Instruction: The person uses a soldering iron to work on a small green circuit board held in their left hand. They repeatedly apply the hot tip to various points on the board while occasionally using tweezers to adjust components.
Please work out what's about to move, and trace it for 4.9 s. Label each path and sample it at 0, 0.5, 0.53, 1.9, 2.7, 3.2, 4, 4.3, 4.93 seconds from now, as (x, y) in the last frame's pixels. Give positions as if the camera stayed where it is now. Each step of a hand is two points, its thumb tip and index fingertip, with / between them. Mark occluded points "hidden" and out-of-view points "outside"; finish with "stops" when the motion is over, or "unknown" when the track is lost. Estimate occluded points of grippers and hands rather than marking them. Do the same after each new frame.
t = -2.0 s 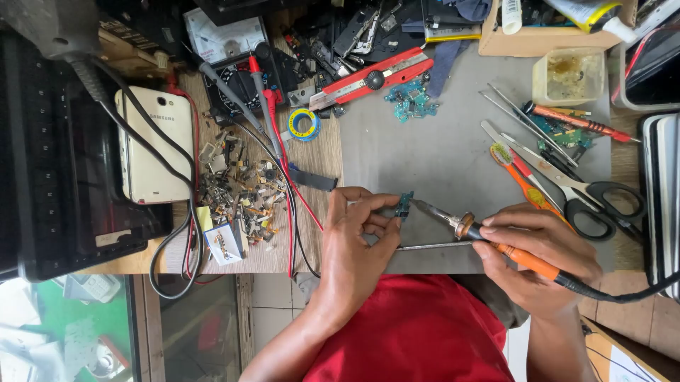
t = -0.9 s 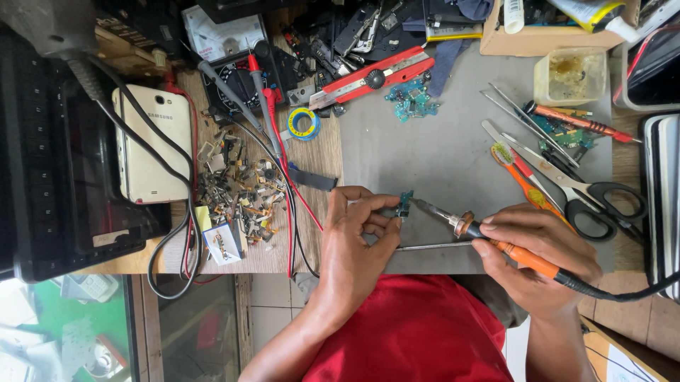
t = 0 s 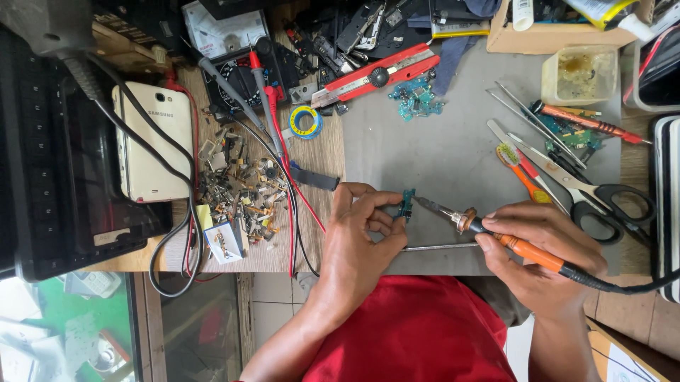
right hand: (478, 228)/(490, 222) (482, 229)/(495, 224) (482, 229)/(495, 224) (479, 230)/(492, 226) (478, 229)/(492, 225) (477, 229)/(491, 225) (476, 235)/(510, 211) (475, 234)/(472, 226) (474, 236)/(474, 219)

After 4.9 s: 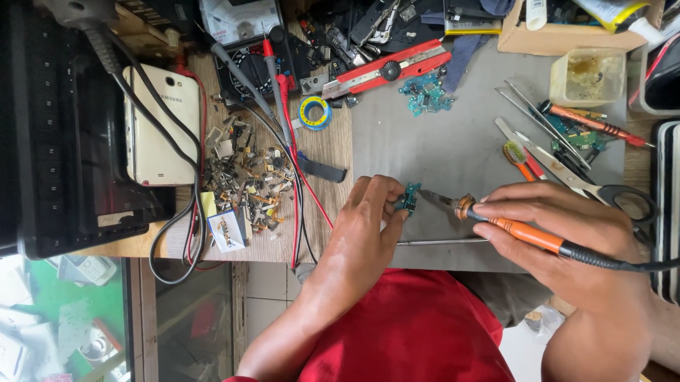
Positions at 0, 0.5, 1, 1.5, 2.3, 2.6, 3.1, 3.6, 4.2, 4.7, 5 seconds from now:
orange-handled soldering iron: (500, 223) (501, 230) (495, 233) (487, 241) (513, 222) (509, 220) (504, 218) (500, 218) stops
right hand: (481, 229)/(482, 212) (479, 229)/(483, 220) (469, 228)/(479, 223) (462, 234)/(469, 227) (495, 215)/(509, 211) (496, 220)/(505, 209) (489, 216)/(501, 205) stops

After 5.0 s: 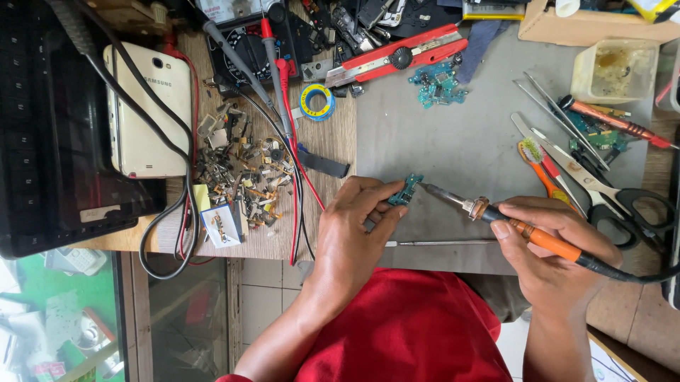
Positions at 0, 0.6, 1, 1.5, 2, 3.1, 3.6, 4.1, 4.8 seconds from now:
small green circuit board: (406, 190) (405, 190) (405, 190) (408, 187) hidden (432, 168) (427, 164) (419, 163) (415, 167)
orange-handled soldering iron: (510, 223) (509, 222) (512, 224) outside outside outside outside outside outside
left hand: (400, 210)/(403, 185) (400, 210)/(403, 185) (400, 210)/(403, 185) (408, 210)/(393, 190) outside (415, 181)/(404, 172) (413, 177)/(408, 166) (405, 179)/(401, 169) (407, 183)/(402, 172)
right hand: (498, 218)/(510, 209) (495, 218)/(507, 208) (499, 220)/(510, 210) outside outside outside outside outside (548, 120)/(553, 111)

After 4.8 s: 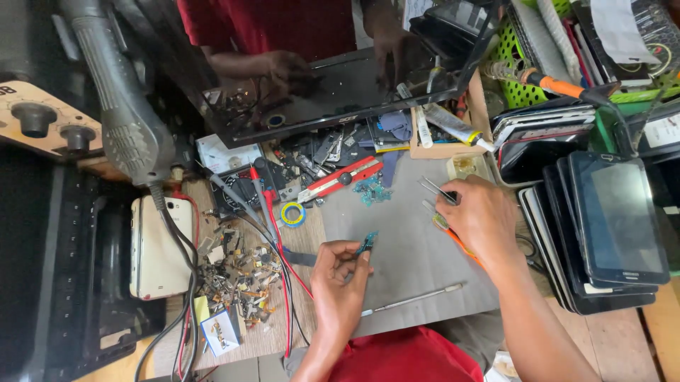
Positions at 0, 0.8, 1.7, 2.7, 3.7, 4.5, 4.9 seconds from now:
small green circuit board: (368, 243) (365, 253) (376, 262) stops
curved metal tweezers: (449, 197) (410, 266) (417, 266) (417, 273) (415, 269) (414, 271) (430, 278)
left hand: (365, 255)/(360, 248) (368, 267)/(357, 254) (379, 280)/(369, 265) (373, 280)/(368, 266) (377, 286)/(370, 269) (375, 286)/(367, 271) (372, 281)/(362, 267)
right hand: (442, 199)/(444, 193) (404, 272)/(402, 267) (407, 273)/(401, 265) (403, 274)/(411, 272) (404, 263)/(407, 264) (401, 267)/(404, 264) (411, 278)/(417, 271)

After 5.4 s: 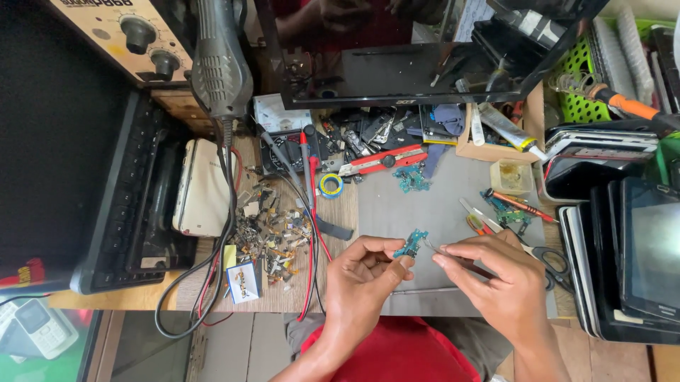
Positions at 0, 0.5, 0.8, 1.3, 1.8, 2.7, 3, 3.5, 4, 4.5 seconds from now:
small green circuit board: (411, 243) (417, 243) (420, 245) (425, 247) (394, 232) (389, 232) (393, 231) (392, 236) (401, 241) (407, 248)
orange-handled soldering iron: (614, 99) (614, 99) (614, 99) (614, 99) (614, 99) (624, 98) outside (503, 250) (480, 257) (486, 261)
curved metal tweezers: (455, 260) (450, 263) (452, 263) (446, 272) (467, 254) (482, 245) stops
left hand: (408, 261)/(402, 245) (407, 259)/(403, 248) (411, 261)/(406, 251) (414, 262)/(411, 251) (390, 247)/(386, 227) (384, 242)/(382, 237) (389, 243)/(384, 216) (387, 247)/(390, 222) (399, 255)/(400, 232) (403, 262)/(406, 236)
right hand: (438, 258)/(443, 254) (440, 261)/(441, 257) (442, 258)/(441, 256) (440, 263)/(440, 264) (454, 258)/(458, 254) (622, 89)/(614, 92) outside (509, 254)/(508, 246) (486, 258)/(478, 251) (490, 259)/(484, 257)

